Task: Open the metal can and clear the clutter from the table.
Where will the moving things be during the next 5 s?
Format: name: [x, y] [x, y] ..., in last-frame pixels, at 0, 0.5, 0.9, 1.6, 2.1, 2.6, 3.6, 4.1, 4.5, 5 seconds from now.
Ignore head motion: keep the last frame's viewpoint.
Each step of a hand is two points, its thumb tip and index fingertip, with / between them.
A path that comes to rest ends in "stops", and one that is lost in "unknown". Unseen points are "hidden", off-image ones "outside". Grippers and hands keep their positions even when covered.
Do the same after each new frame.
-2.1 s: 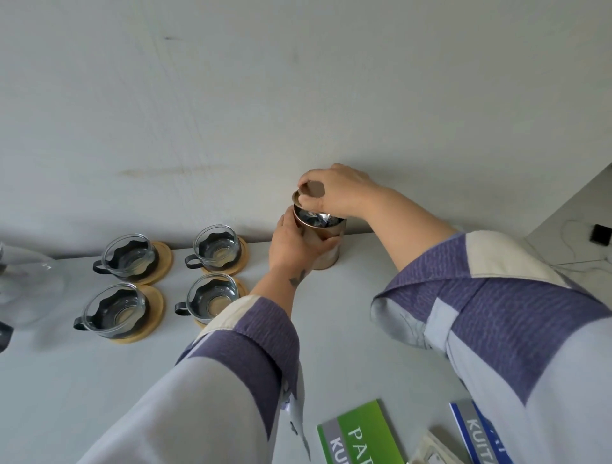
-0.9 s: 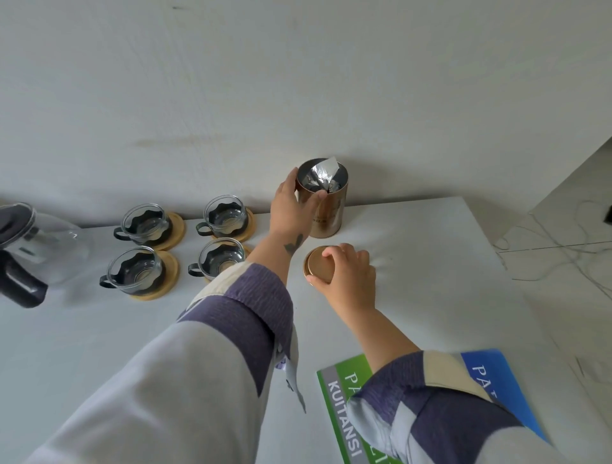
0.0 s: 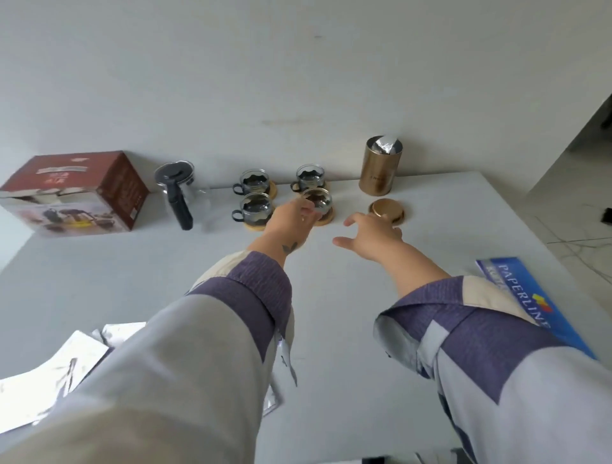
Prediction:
bunch of silver foil packets: [81, 368] [81, 368] [81, 368] [105, 400] [142, 389] [173, 384] [194, 340] [373, 323] outside outside
left hand: [318, 211]/[312, 206] [156, 330]/[156, 315] [74, 381]/[70, 356] [87, 397]/[35, 349] [144, 394]/[106, 358] [149, 374]/[136, 375] [150, 344]/[147, 336] [331, 321]/[316, 297] outside outside
right hand: [333, 237]/[346, 222] [208, 348]/[238, 327] [183, 375]/[231, 342] [178, 383]/[234, 343] [195, 378]/[223, 342] [204, 373]/[216, 343] [225, 347]/[228, 333] [416, 350]/[429, 339] outside outside

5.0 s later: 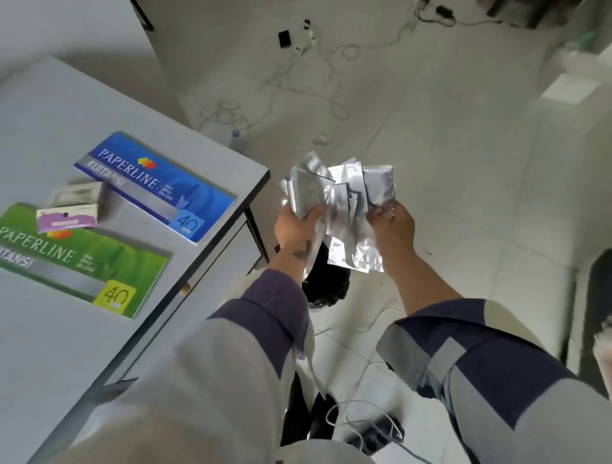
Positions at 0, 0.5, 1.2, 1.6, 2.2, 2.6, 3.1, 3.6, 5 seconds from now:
bunch of silver foil packets: [339, 210] [317, 276] [317, 276] hidden hidden hidden hidden hidden hidden
green Paperline receipt book: [72, 260] [72, 260] [72, 260] [72, 260] [72, 260] [80, 256] [75, 255] [66, 248] outside
blue Paperline receipt book: [155, 186] [155, 186] [155, 186] [155, 186] [155, 186] [155, 186] [155, 186] [154, 197] [35, 121]
small purple and white pack: [71, 208] [71, 208] [71, 208] [69, 209] [66, 212] [78, 210] [139, 172] [136, 180] [20, 107]
left hand: [326, 206]/[311, 208] [316, 259]/[299, 250] [263, 197]/[256, 182] [16, 201]/[22, 187] [44, 252]/[5, 258] [80, 245]/outside [79, 240]/[7, 274] [69, 245]/[6, 253] outside
right hand: [370, 218]/[374, 214] [331, 278]/[338, 254] [287, 192]/[294, 159] [94, 177]/[91, 135] [60, 222]/[70, 196] [72, 226]/[85, 184] [118, 181]/[152, 161] [114, 194]/[145, 175] [10, 102]/[19, 91]

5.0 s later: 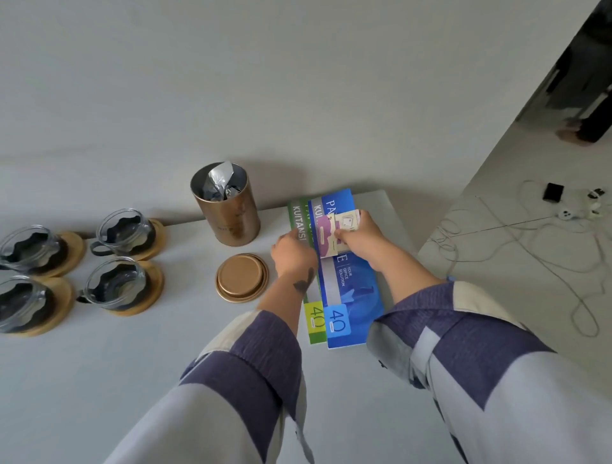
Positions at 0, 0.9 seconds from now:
green Paperline receipt book: [308, 268] [304, 282]
blue Paperline receipt book: [346, 270] [326, 266]
small purple and white pack: [337, 232] [315, 230]
right hand: [337, 232]/[346, 220] [322, 225]/[330, 211]

